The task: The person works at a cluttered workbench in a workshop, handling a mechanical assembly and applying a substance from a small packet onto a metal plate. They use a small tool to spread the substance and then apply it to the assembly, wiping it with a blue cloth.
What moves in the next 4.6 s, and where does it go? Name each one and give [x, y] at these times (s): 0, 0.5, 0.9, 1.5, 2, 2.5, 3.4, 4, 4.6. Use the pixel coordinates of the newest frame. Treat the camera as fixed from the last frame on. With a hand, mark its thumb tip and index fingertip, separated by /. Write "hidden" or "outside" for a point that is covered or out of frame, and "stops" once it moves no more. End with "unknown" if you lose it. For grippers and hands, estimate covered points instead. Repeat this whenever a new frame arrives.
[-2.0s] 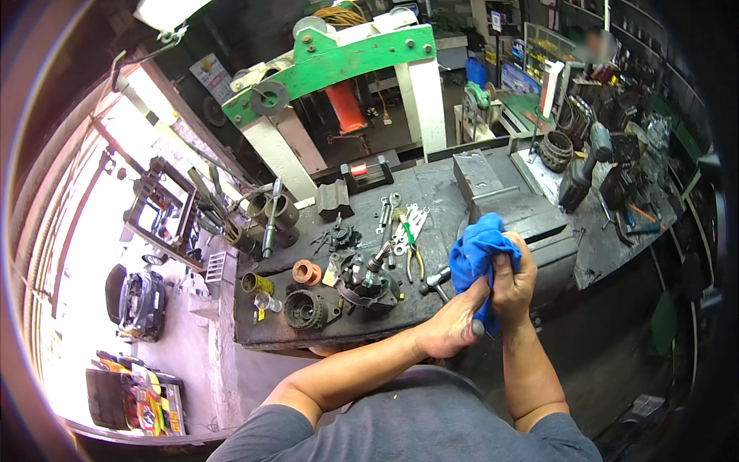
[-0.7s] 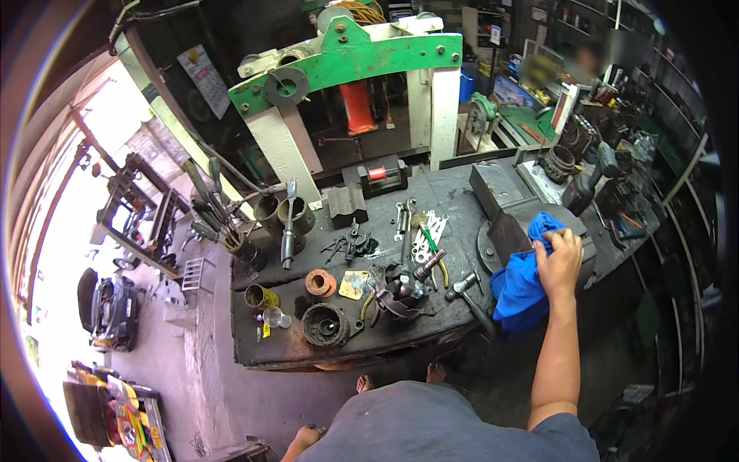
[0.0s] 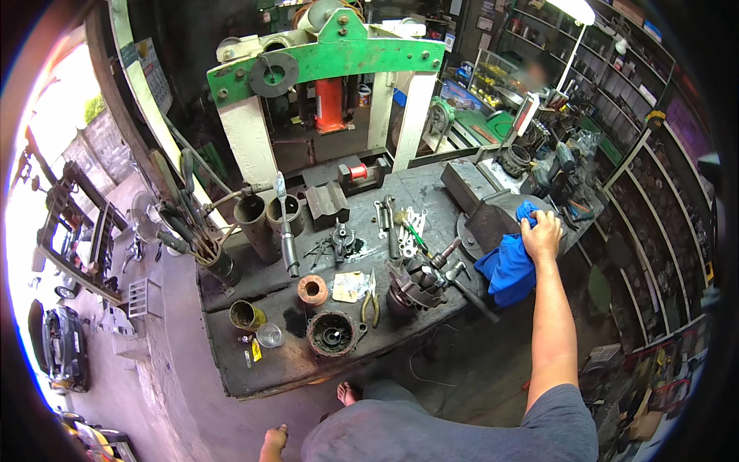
blue cloth: [510, 261] [511, 262] [509, 260] [508, 262] [508, 261] [507, 261] [508, 261] [513, 263] [525, 250]
left hand: [286, 424]/[288, 432] [293, 436]/[293, 441] [297, 431]/[293, 433] [290, 424]/[286, 423] [301, 426]/[302, 431] [302, 429]/[301, 434] [301, 425]/[302, 429] [301, 428]/[295, 428] [394, 328]/[360, 291]
right hand: [525, 220]/[533, 217] [526, 220]/[533, 217] [525, 220]/[531, 212] [525, 218]/[532, 213] [524, 217]/[531, 212] [524, 216]/[530, 212] [524, 216]/[530, 212] [521, 221]/[531, 207] [446, 304]/[437, 282]

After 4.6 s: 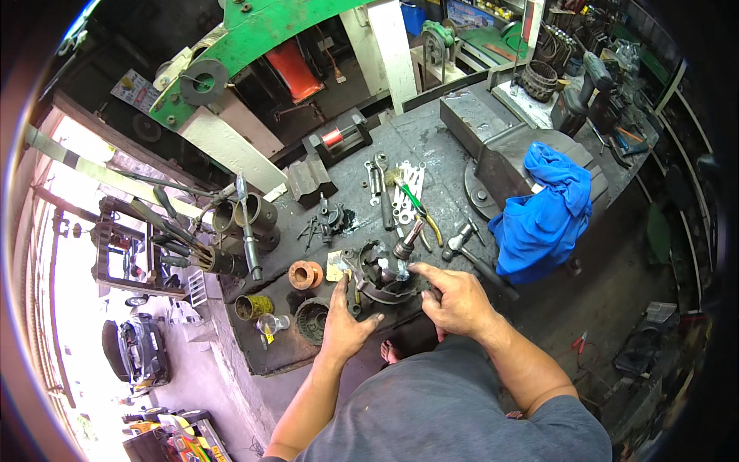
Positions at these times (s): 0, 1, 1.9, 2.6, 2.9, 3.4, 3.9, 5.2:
left hand: [379, 315]/[342, 276] [384, 303]/[369, 279] [384, 305]/[366, 278] [382, 306]/[366, 279] [380, 306]/[365, 279] [379, 306]/[366, 278] [381, 306]/[365, 277] [404, 379]/[410, 348]
right hand: [426, 296]/[413, 270] [422, 290]/[404, 266] [425, 289]/[408, 267] [430, 295]/[410, 271] [428, 298]/[407, 273] [427, 309]/[403, 275] [422, 311]/[402, 279] [468, 415]/[471, 414]

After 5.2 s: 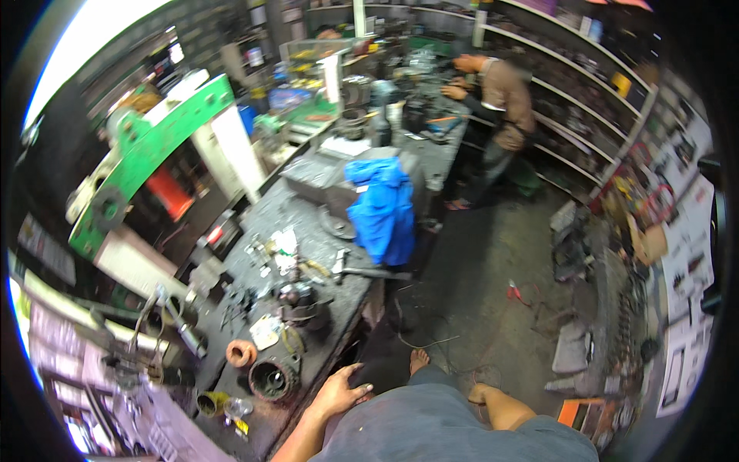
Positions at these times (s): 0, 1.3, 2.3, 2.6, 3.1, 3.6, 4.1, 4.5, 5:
left hand: [371, 388]/[358, 365] [383, 380]/[371, 377] [359, 383]/[346, 383] [354, 382]/[341, 383] [369, 390]/[354, 392] [372, 391]/[356, 393] [369, 414]/[351, 420] [379, 416]/[364, 414] [375, 424]/[362, 425]
right hand: [466, 399]/[468, 398] [488, 399]/[488, 405] [454, 413]/[453, 420] [459, 409]/[461, 419] [472, 405]/[475, 407] [472, 405]/[475, 411] [475, 396]/[481, 399] [473, 378]/[484, 377] [458, 379]/[459, 378]

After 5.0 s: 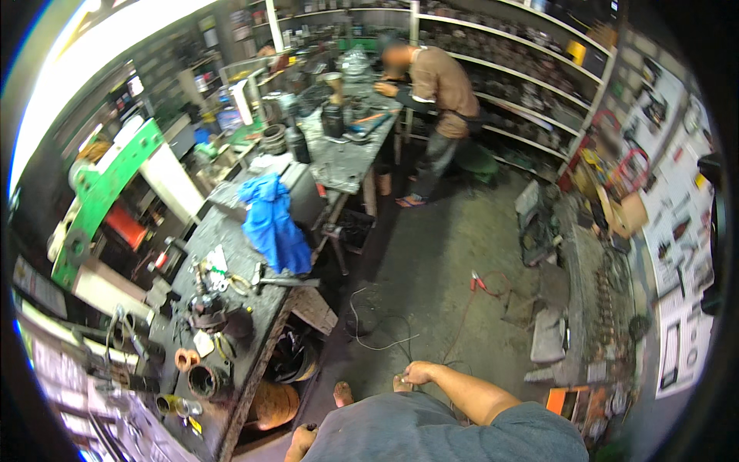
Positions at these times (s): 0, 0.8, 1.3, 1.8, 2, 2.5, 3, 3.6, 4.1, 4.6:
dark metal housing assembly with shaft: [209, 310] [209, 310] [209, 310] [209, 309] [205, 311] [210, 309] [216, 312] [217, 306] [225, 306] [210, 307]
left hand: [320, 427]/[312, 428] [332, 381]/[322, 374] [276, 367]/[248, 357] [236, 325]/[217, 316] [234, 325]/[220, 310] [236, 334]/[213, 334] [234, 339]/[215, 332] [237, 327]/[222, 322] [245, 333]/[233, 326] [228, 330]/[218, 311]
right hand: [400, 382]/[405, 380] [427, 398]/[434, 408] [399, 360]/[399, 352] [226, 269]/[225, 255] [208, 267]/[209, 263] [217, 270]/[220, 271] [229, 272]/[227, 273] [181, 259]/[174, 256] [182, 384]/[165, 383] [233, 321]/[224, 310]

